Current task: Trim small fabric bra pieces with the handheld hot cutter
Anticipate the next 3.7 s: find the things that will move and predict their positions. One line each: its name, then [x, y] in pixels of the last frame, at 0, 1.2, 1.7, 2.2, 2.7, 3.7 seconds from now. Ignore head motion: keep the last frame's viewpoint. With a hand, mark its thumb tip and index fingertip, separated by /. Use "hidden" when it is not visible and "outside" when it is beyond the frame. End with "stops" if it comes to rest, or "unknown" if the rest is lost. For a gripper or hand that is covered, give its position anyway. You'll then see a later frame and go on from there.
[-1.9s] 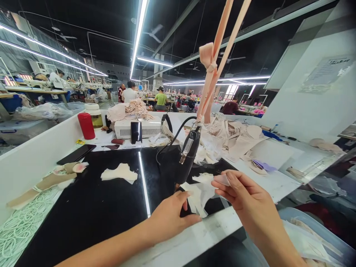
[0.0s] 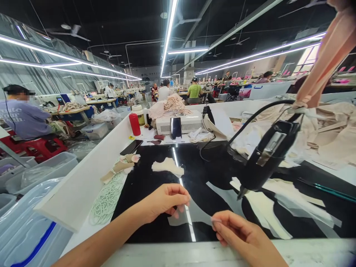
translucent mesh fabric piece: [191, 214] [188, 207] [192, 211] [187, 205] stops
left hand: [194, 201]/[186, 203] [185, 200]/[186, 200] [186, 214]/[190, 210] [188, 232]/[190, 225] [180, 217]/[184, 212] [178, 216]/[186, 206]
right hand: [211, 222]/[211, 228] [179, 240]/[169, 233] [209, 212]/[202, 205] [193, 198]/[194, 204] [194, 201]/[192, 203] [241, 212]/[242, 221]

